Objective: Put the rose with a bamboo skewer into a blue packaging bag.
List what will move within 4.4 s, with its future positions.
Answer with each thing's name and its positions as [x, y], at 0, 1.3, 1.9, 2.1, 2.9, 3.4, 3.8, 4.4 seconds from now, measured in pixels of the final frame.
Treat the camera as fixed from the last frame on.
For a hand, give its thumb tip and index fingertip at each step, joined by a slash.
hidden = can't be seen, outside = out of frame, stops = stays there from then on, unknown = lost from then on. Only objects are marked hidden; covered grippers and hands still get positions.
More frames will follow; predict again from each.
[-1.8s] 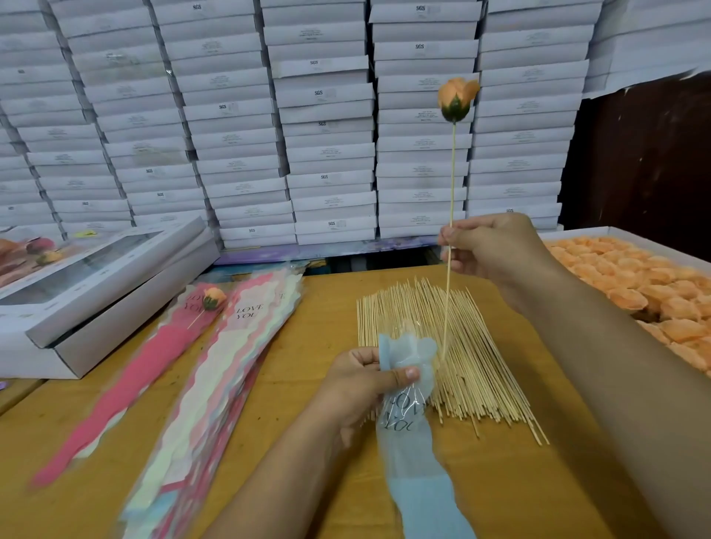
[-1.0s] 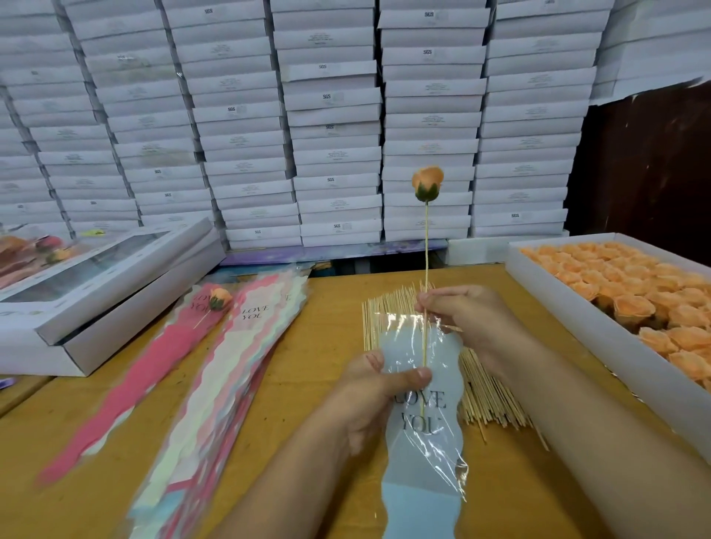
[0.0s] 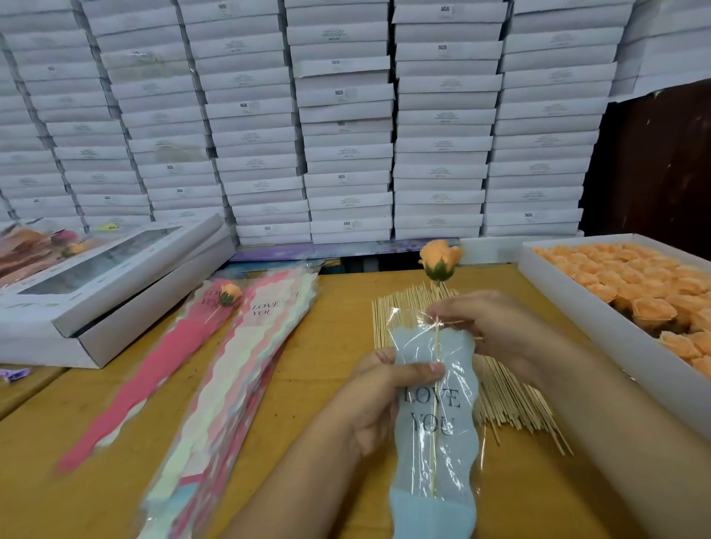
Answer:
orange rose on a bamboo skewer: [440, 261] [427, 338] [424, 366] [434, 380] [428, 423] [429, 392] [475, 330] [515, 290]
blue packaging bag: [433, 495] [436, 506] [431, 507] [432, 522] [413, 518] [457, 509] [459, 437] [472, 383]
left hand: [444, 381]/[445, 367] [441, 368]/[436, 367] [440, 364]/[442, 357] [442, 369]/[444, 356] [419, 356]/[415, 342] [402, 333]/[400, 327] [470, 406]/[472, 407] [473, 413]/[473, 413]
right hand: [429, 310]/[423, 318] [427, 311]/[419, 323] [417, 323]/[407, 316] [416, 334]/[405, 325] [416, 344]/[406, 326] [420, 401]/[416, 397] [473, 322]/[463, 331] [489, 331]/[481, 328]

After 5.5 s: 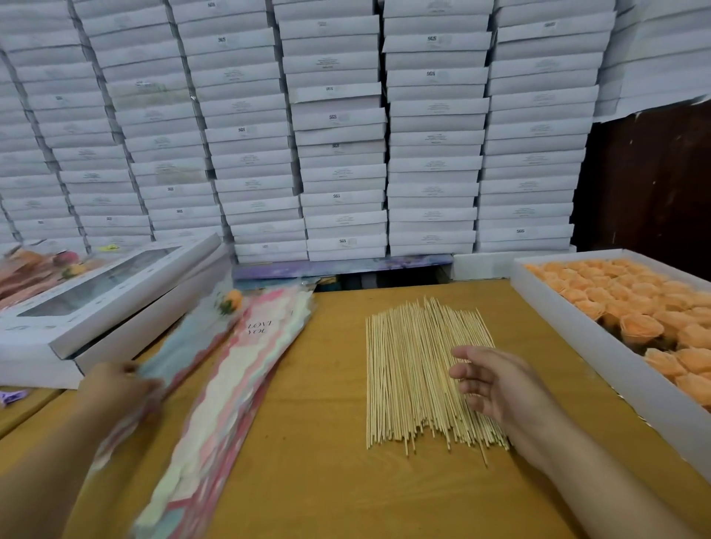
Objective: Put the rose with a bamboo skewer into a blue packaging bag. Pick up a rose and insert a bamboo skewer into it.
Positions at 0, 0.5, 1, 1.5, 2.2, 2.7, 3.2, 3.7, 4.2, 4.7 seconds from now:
orange rose on a bamboo skewer: [231, 301] [184, 306] [181, 322] stops
blue packaging bag: [167, 365] [139, 361] [124, 397] stops
orange rose head: hidden hidden hidden hidden hidden [635, 303] [417, 371] [376, 352] [349, 344] [311, 336]
left hand: [159, 384]/[144, 382] [130, 390]/[119, 386] [197, 347]/[196, 350] [399, 374]/[387, 356] [380, 364]/[388, 383] [379, 360]/[378, 344] [431, 402]/[427, 363] [391, 359]/[388, 359] [363, 350]/[364, 351] [329, 335]/[334, 336]
right hand: [464, 352]/[447, 351] [463, 362]/[447, 354] [466, 366]/[451, 355] [651, 303]/[631, 289] [637, 367]/[618, 358] [632, 297]/[631, 272] [403, 360]/[412, 331] [438, 356]/[452, 362] [473, 369]/[500, 395] [492, 375]/[472, 369]

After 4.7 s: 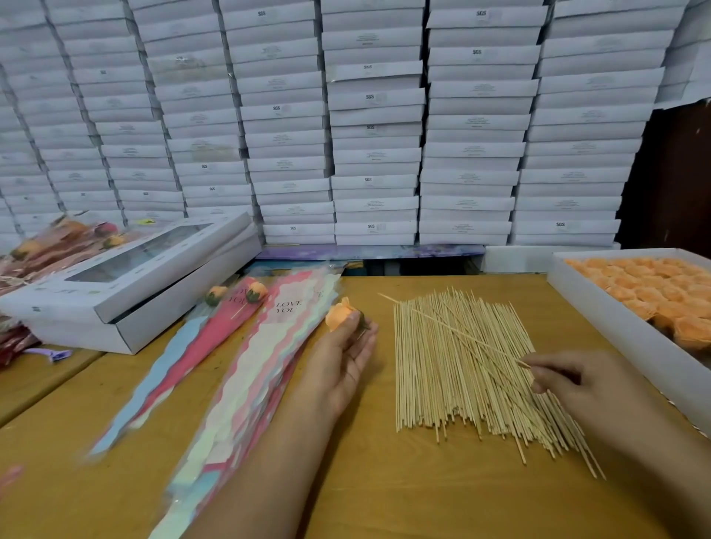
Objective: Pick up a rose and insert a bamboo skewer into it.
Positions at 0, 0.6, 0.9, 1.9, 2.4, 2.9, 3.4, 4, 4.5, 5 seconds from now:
orange rose head: [343, 317] [334, 318] [336, 318] [341, 322] [342, 320] [341, 315] [374, 268] [457, 193] stops
bamboo skewer: [489, 347] [471, 361] [473, 363] [471, 367] [472, 368] [465, 378] [492, 374] [522, 329] stops
white packaging bag: [254, 367] [254, 367] [254, 367] [254, 367] [254, 367] [254, 367] [254, 367] [253, 362] [241, 363] [234, 367]
left hand: [362, 317]/[367, 318] [348, 315]/[353, 315] [350, 316]/[356, 316] [356, 322]/[360, 322] [357, 323]/[363, 321] [354, 311]/[363, 313] [358, 290]/[364, 307] [258, 354]/[233, 358] [221, 347]/[219, 357] [236, 355]/[227, 359]
right hand: [532, 369]/[511, 361] [527, 378]/[505, 370] [526, 380]/[504, 371] [506, 384]/[507, 388] [518, 377]/[521, 403] [503, 399]/[495, 410] [522, 414]/[507, 415] [533, 376]/[513, 370] [533, 371]/[514, 364] [536, 369]/[517, 362]

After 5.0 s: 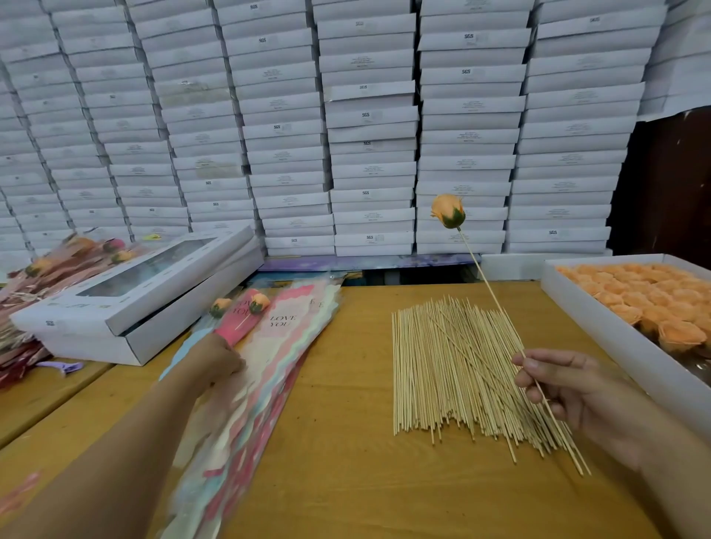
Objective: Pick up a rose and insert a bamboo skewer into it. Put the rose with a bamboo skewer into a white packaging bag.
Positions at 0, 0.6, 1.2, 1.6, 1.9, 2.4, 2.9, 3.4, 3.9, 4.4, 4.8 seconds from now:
orange rose head: [449, 211] [442, 227] [424, 209] [386, 207] [368, 221] [399, 216] [481, 159] [472, 131] [463, 171] [468, 191] [472, 202]
bamboo skewer: [513, 336] [508, 339] [459, 288] [435, 287] [445, 339] [464, 335] [508, 299] [474, 265] [463, 305] [463, 318] [460, 325]
white packaging bag: [239, 376] [231, 373] [441, 404] [452, 443] [432, 471] [440, 499] [450, 510] [453, 515] [458, 512] [442, 513] [439, 521]
left hand: [240, 365]/[232, 369] [248, 328]/[247, 339] [431, 401]/[424, 395] [461, 415]/[440, 403] [429, 349]/[430, 354] [447, 396]/[451, 385] [470, 416]/[455, 397] [471, 415]/[461, 399] [453, 392]/[452, 385] [446, 387]/[455, 389] [458, 408]/[461, 394]
right hand: [522, 372]/[506, 365] [522, 374]/[505, 370] [486, 359]/[471, 354] [481, 377]/[466, 377] [471, 391]/[452, 382] [479, 380]/[463, 372] [502, 314]/[491, 308] [468, 286]/[458, 282] [459, 318]/[450, 315] [453, 338]/[445, 333] [449, 345]/[441, 339]

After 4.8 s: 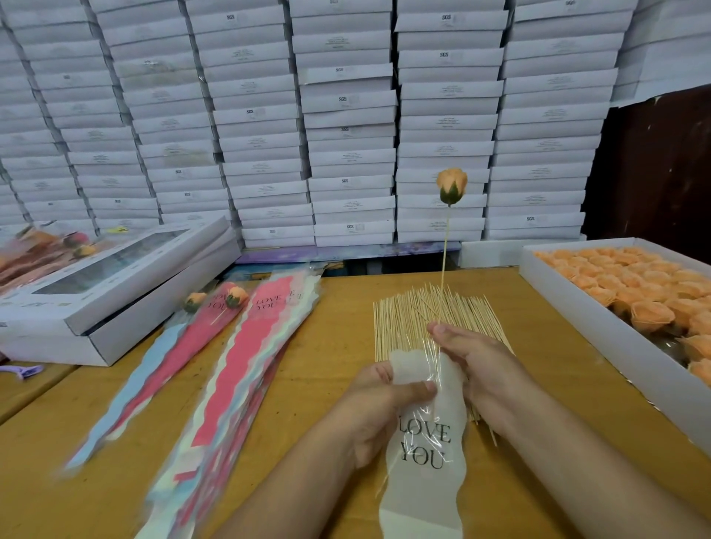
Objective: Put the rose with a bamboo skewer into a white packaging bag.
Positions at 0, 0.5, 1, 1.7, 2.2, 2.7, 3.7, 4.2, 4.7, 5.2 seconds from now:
orange rose head: [451, 186] [460, 182] [458, 194] [488, 220] [487, 218] [479, 262] [467, 305] [466, 305] [460, 335] [436, 364]
bamboo skewer: [441, 312] [447, 321] [445, 329] [456, 351] [458, 351] [449, 387] [443, 430] [443, 429] [438, 454] [438, 476]
left hand: [440, 396]/[442, 381] [446, 412]/[441, 392] [448, 408]/[445, 382] [454, 410]/[454, 385] [454, 409]/[456, 386] [452, 411]/[449, 390] [454, 418]/[435, 388] [456, 416]/[425, 385] [452, 420]/[429, 388] [447, 387]/[441, 384]
right hand: [430, 332]/[422, 326] [441, 290]/[438, 285] [437, 310]/[432, 308] [462, 324]/[449, 318] [457, 332]/[443, 329] [451, 339]/[438, 345] [451, 337]/[437, 348] [463, 334]/[450, 339] [465, 326]/[453, 316] [439, 348]/[428, 345]

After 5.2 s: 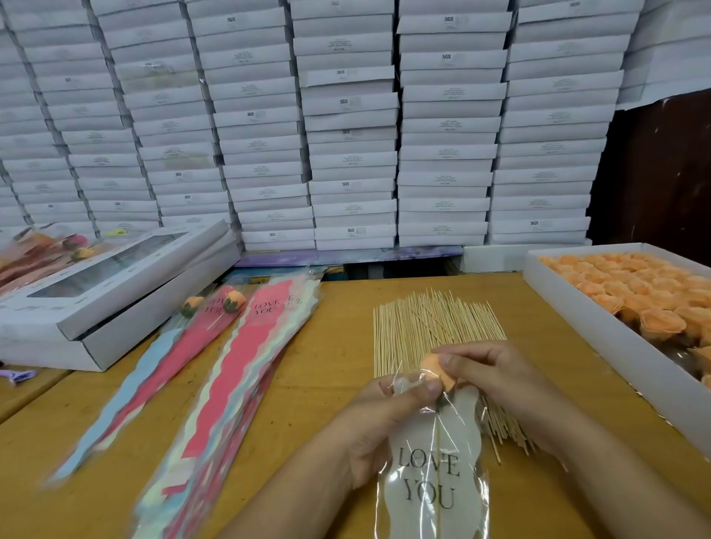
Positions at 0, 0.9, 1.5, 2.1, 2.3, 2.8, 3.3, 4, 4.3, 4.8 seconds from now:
orange rose head: [437, 374] [433, 403] [435, 406] [420, 408] [405, 382] [438, 313] [438, 297] [541, 270] [332, 201] [205, 292]
bamboo skewer: [438, 495] [418, 510] [423, 514] [427, 519] [434, 481] [454, 380] [440, 358] hidden hidden hidden
white packaging bag: [431, 525] [408, 523] [414, 525] [422, 523] [448, 503] [462, 421] [449, 395] [468, 362] [300, 298] [155, 353]
left hand: [448, 399]/[441, 395] [437, 394]/[421, 379] [436, 392]/[427, 377] [394, 347]/[418, 356] [368, 333]/[393, 332] [451, 398]/[450, 394] [451, 411]/[454, 404] [439, 398]/[441, 415] [299, 324]/[304, 339] [143, 381]/[122, 365]
right hand: [440, 357]/[428, 354] [442, 360]/[431, 380] [444, 356]/[429, 369] [450, 349]/[432, 341] [422, 400]/[414, 397] [449, 345]/[443, 353] [447, 346]/[437, 354] [496, 312]/[489, 317] [516, 303]/[485, 310] [492, 317]/[472, 319]

